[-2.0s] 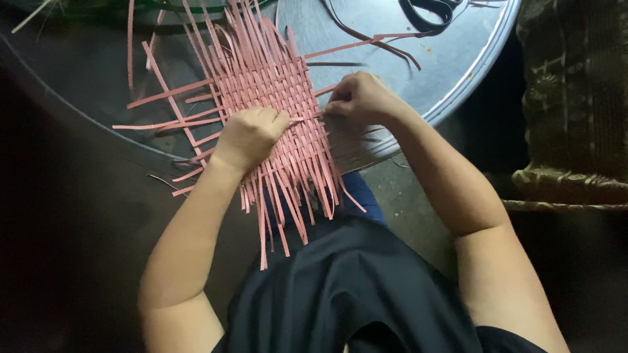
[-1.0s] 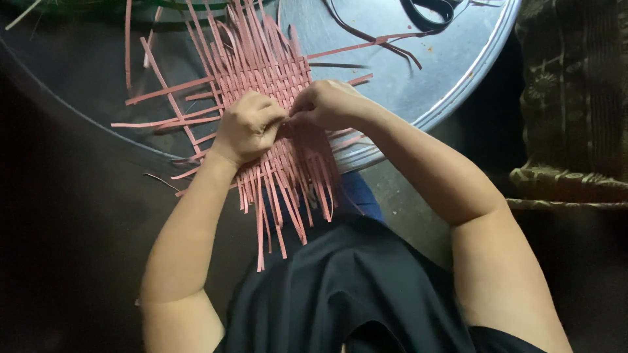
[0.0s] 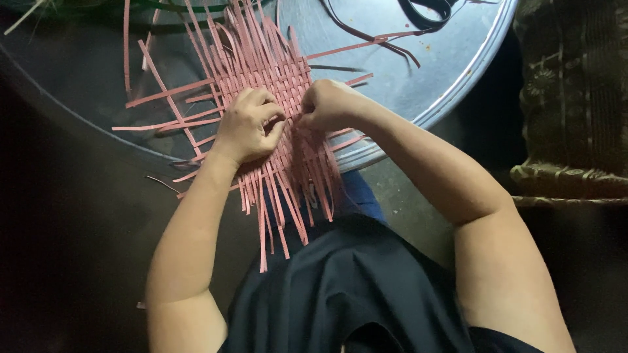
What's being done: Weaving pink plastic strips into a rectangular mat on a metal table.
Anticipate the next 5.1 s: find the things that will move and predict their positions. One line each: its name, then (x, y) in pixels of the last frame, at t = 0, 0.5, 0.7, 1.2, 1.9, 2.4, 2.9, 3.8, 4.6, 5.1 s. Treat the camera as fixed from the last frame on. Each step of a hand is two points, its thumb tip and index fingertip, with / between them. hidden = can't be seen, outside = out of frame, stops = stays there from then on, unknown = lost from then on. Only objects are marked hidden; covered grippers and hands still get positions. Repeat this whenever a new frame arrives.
right hand: (302, 121)/(309, 125) (300, 119)/(303, 118) (299, 121)/(298, 119) (299, 122)/(294, 122) (298, 122)/(302, 126) (292, 122)/(299, 121) (295, 122)/(292, 128) (301, 121)/(301, 125) stops

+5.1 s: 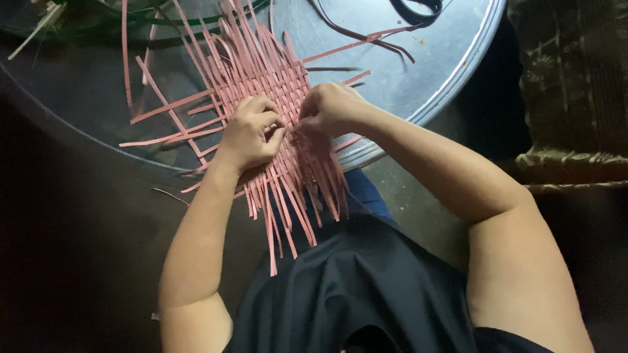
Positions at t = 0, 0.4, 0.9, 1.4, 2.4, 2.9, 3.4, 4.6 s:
left hand: (282, 131)/(280, 130) (280, 130)/(280, 128) (283, 132)/(283, 128) (283, 133)/(280, 129) (292, 136)/(281, 142) (287, 141)/(277, 144) (282, 143)/(266, 146) (275, 146)/(261, 151)
right hand: (301, 125)/(300, 126) (297, 125)/(297, 127) (295, 122)/(297, 122) (330, 117)/(333, 104) (315, 152)/(306, 109) (317, 164)/(297, 109) (316, 165)/(297, 110) (329, 156)/(323, 121)

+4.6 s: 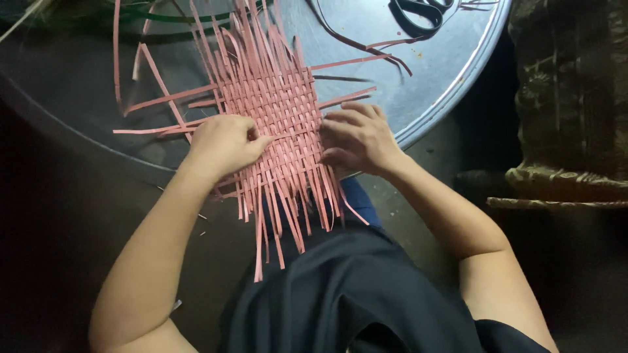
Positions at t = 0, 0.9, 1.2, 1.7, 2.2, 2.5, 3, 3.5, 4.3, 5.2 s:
pink woven mat: (276, 132) (279, 132) (270, 133) (262, 134) (263, 134) (265, 134) (267, 133) (266, 134) (269, 133) (266, 139)
left hand: (269, 142)/(254, 147) (267, 147)/(267, 146) (256, 144)/(259, 138) (254, 159)/(249, 144) (257, 152)/(258, 137) (259, 152)/(258, 136) (259, 152)/(258, 134) (258, 153)/(259, 137) (258, 156)/(257, 146) (250, 151)/(244, 154)
right hand: (321, 158)/(319, 123) (324, 155)/(320, 124) (278, 130)/(270, 124) (255, 137)/(255, 140) (270, 135)/(274, 138) (271, 138)/(275, 140) (270, 139)/(277, 140) (267, 140)/(272, 142) (275, 139)/(282, 140) (276, 145)/(273, 139)

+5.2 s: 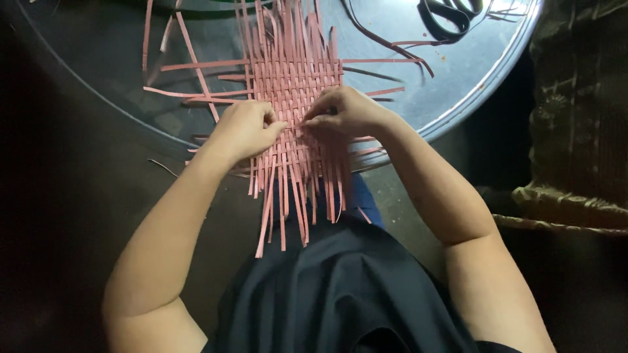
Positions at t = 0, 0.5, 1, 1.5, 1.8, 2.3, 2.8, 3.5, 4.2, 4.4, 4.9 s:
left hand: (281, 129)/(274, 132) (275, 128)/(263, 138) (281, 124)/(284, 117) (275, 123)/(278, 117) (277, 124)/(278, 115) (282, 130)/(284, 119) (322, 121)/(326, 107) (328, 111)/(336, 92) (333, 109)/(336, 98) stops
right hand: (308, 127)/(305, 121) (307, 125)/(308, 120) (308, 127)/(312, 121) (309, 119)/(313, 113) (335, 104)/(335, 99) (351, 134)/(361, 86) (394, 112)/(405, 86) (405, 95)/(412, 71) (352, 100)/(353, 96) (360, 89)/(357, 90) (352, 92)/(353, 99)

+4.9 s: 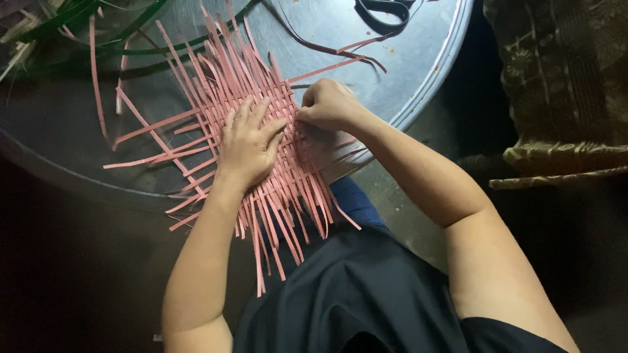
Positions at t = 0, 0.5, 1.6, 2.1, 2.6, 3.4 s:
left hand: (285, 134)/(287, 122) (286, 135)/(286, 124) (287, 136)/(283, 126) (289, 131)/(285, 123) (287, 127)/(281, 124) (282, 126)/(273, 129)
right hand: (299, 112)/(303, 118) (295, 114)/(299, 118) (302, 113)/(307, 113) (310, 108)/(312, 107) (300, 116)/(304, 116) (303, 114)/(305, 113)

